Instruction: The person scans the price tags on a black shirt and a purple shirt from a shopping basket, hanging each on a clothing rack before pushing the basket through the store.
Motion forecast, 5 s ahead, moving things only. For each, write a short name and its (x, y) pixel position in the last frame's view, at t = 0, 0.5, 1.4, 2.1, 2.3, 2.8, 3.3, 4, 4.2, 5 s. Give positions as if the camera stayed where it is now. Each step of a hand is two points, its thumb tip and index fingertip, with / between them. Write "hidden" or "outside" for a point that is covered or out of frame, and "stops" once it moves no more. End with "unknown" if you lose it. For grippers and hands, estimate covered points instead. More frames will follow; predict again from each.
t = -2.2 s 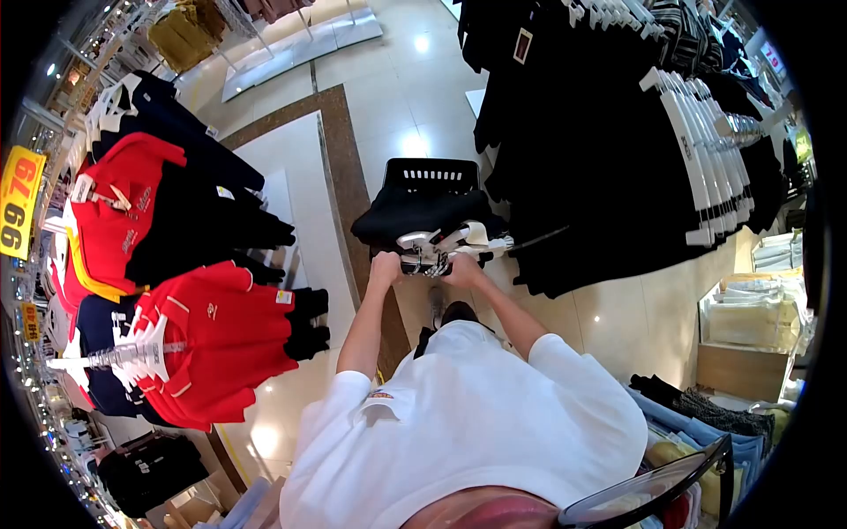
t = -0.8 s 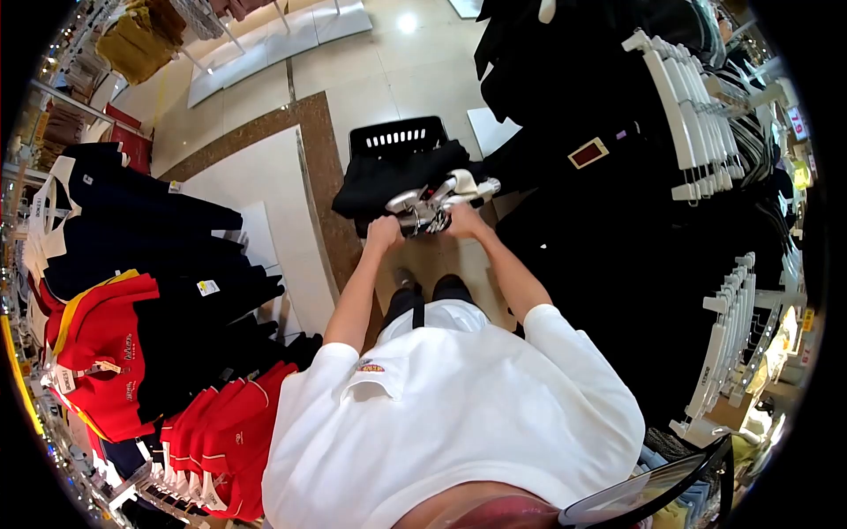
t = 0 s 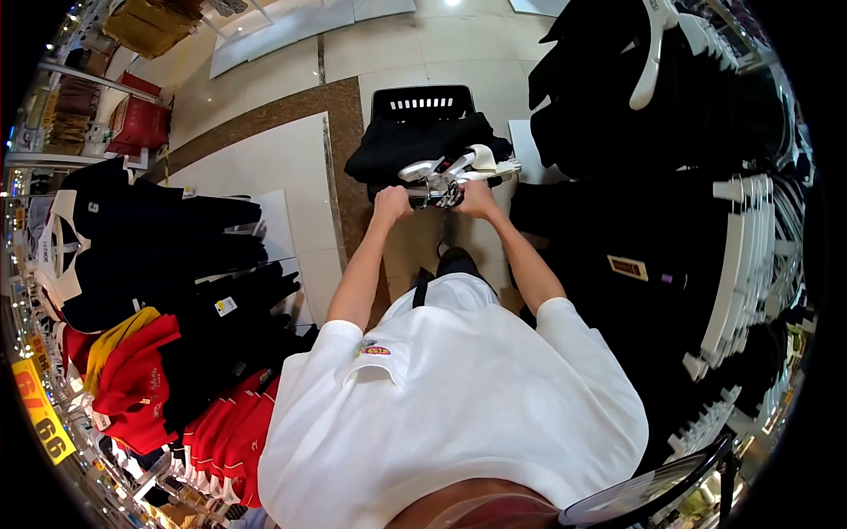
black wheeled shopping basket: (423, 132) (426, 99) (404, 94) (410, 86) (412, 86) stops
black shirt on white hanger: (421, 145) (421, 145) (415, 124) (407, 117) (405, 113) (413, 82) (432, 67) (424, 55) (414, 40) (449, 21)
left hand: (405, 207)/(400, 203) (383, 172)/(385, 166) (385, 167)/(385, 159) (375, 157)/(377, 150) (372, 157)/(372, 145) (357, 38)/(342, 19) (398, 9)/(379, 3) outside outside outside
right hand: (450, 207)/(459, 197) (435, 176)/(441, 168) (434, 124)/(434, 110) (425, 117)/(411, 108) (427, 106)/(414, 93) (437, 31)/(433, 13) (477, 6)/outside (489, 89)/(491, 58) (474, 96)/(477, 76) outside

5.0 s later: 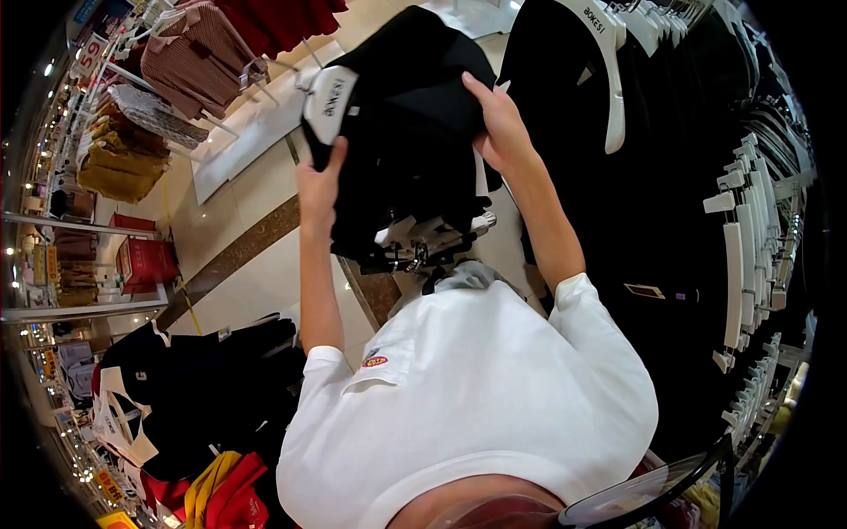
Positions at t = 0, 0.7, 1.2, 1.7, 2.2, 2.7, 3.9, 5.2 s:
black shirt on white hanger: (404, 112) (489, 76) (472, 91) (413, 107) (411, 121) (440, 124) (431, 143) (417, 165)
left hand: (343, 140)/(342, 141) (488, 162)/(471, 117) (452, 153)/(449, 127) (372, 153)/(381, 141) (379, 158)/(378, 142) (441, 166)/(434, 142) (428, 167)/(434, 154) (407, 173)/(411, 164)
right hand: (465, 76)/(454, 76) (457, 75)/(479, 62) (471, 94)/(453, 67) (459, 193)/(466, 155) (532, 121)/(519, 112) (442, 180)/(466, 133) (442, 165)/(436, 146) (434, 170)/(433, 155)

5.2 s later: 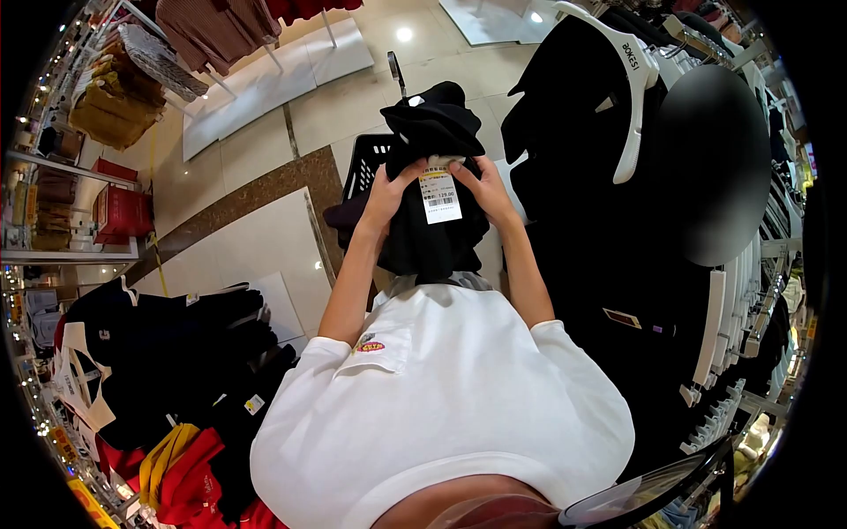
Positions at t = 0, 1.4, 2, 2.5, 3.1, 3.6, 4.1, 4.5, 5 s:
black shirt on white hanger: (431, 159) (424, 151) (423, 150) (419, 153) (418, 156) (413, 156) (404, 155) stops
black handheld barcode scanner: hidden hidden hidden (520, 303) (536, 243) (500, 218) (473, 214) stops
left hand: (421, 165)/(425, 156) (408, 145)/(414, 142) (409, 144)/(415, 141) (403, 146)/(411, 142) (406, 152)/(409, 146) (403, 156)/(405, 147) (406, 157)/(409, 150) stops
right hand: (449, 166)/(448, 152) (488, 297)/(488, 287) (481, 299)/(482, 285) (522, 318)/(517, 307) (535, 268)/(541, 260) (498, 245)/(497, 244) (467, 245)/(471, 242) stops

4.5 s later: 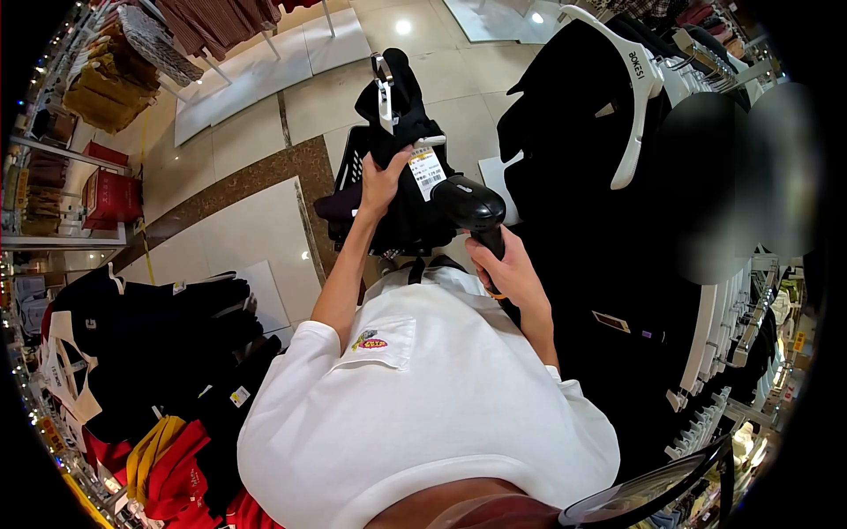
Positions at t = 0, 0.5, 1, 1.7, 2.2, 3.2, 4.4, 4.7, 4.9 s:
black shirt on white hanger: (404, 148) (406, 149) (408, 150) (411, 152) (407, 153) (415, 157) (534, 165) (615, 230) (652, 291)
black handheld barcode scanner: (474, 212) (475, 212) (478, 210) (506, 213) (506, 309) hidden hidden hidden hidden
left hand: (407, 152)/(409, 145) (410, 154)/(412, 146) (412, 153)/(413, 146) (405, 151)/(409, 145) (402, 148)/(405, 143) (403, 152)/(407, 146) (501, 101)/(506, 84) (609, 154)/(615, 118) (668, 222)/(686, 194)
right hand: (467, 245)/(471, 242) (469, 247)/(472, 241) (473, 246)/(475, 237) (496, 243)/(499, 230) (509, 330)/(501, 300) (469, 313)/(474, 293) (437, 261)/(468, 225) (437, 251)/(462, 216) (491, 282)/(507, 254)

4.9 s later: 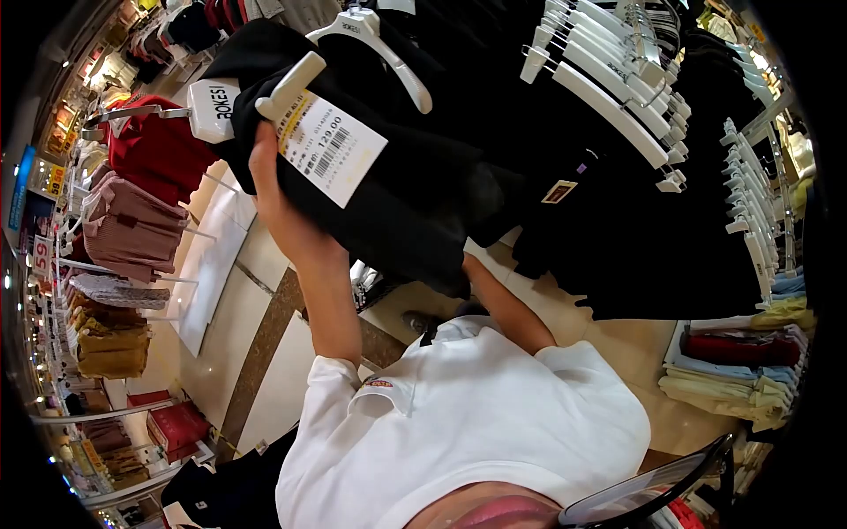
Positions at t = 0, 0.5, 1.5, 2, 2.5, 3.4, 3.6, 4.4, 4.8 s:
black shirt on white hanger: (364, 159) (460, 203) (450, 224) (438, 213) (418, 187) (426, 213) (421, 220) (475, 191) (499, 199)
left hand: (256, 146)/(276, 110) (427, 190)/(420, 187) (428, 212)/(423, 205) (421, 192)/(429, 193) (458, 198)/(454, 182) (425, 233)/(428, 216) (421, 246)/(425, 230) (451, 167)/(452, 150) (472, 145)/(474, 124)
right hand: (412, 261)/(410, 233) (517, 240)/(517, 230) (500, 216)/(502, 189) (466, 216)/(467, 190) (470, 211)/(466, 178) (443, 165)/(416, 130) (442, 169)/(420, 154) (515, 191)/(529, 175) (522, 196)/(531, 181)

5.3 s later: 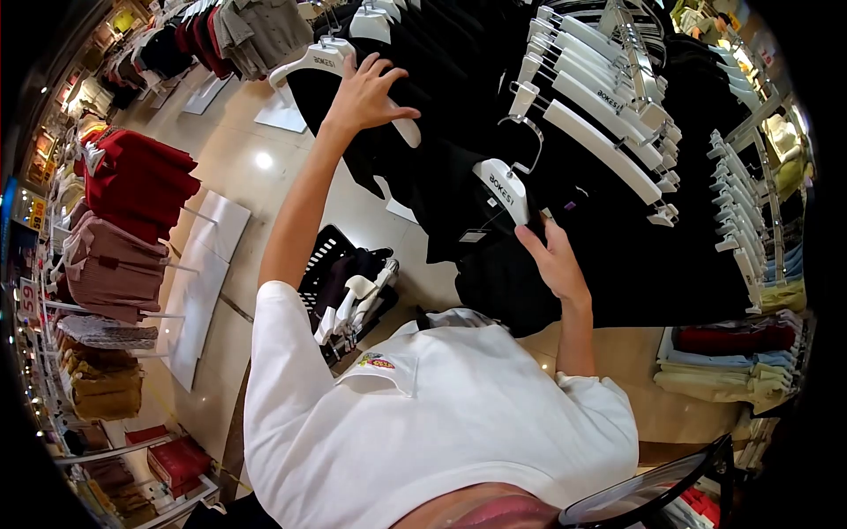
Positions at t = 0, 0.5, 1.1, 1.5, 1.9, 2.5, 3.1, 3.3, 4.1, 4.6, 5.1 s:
black wheeled shopping basket: (337, 284) (337, 284) (337, 284) (337, 284) (337, 284) (337, 284) (337, 284) (337, 284) (337, 284) (337, 284) (310, 308)
black shirt on white hanger: (490, 238) (512, 235) (464, 184) (429, 137) (441, 135) (436, 131) (415, 145) (421, 146) (416, 152) hidden hidden
left hand: (417, 111)/(404, 71) (370, 125)/(376, 94) (364, 130)/(370, 98) (372, 127)/(376, 95) (377, 124)/(379, 93) (376, 129)/(376, 98) (377, 127)/(378, 96) (380, 124)/(379, 93) (388, 271)/(383, 266) (380, 360)/(376, 359) (340, 374)/(323, 364)
right hand: (519, 226)/(517, 210) (546, 225)/(544, 209) (460, 120)/(456, 121) (392, 40)/(413, 46) (375, 29)/(397, 30) (380, 31)/(400, 30) (360, 46)/(372, 55) (366, 50)/(379, 57) (458, 236)/(455, 231) (427, 308)/(423, 307) (371, 342)/(356, 326)

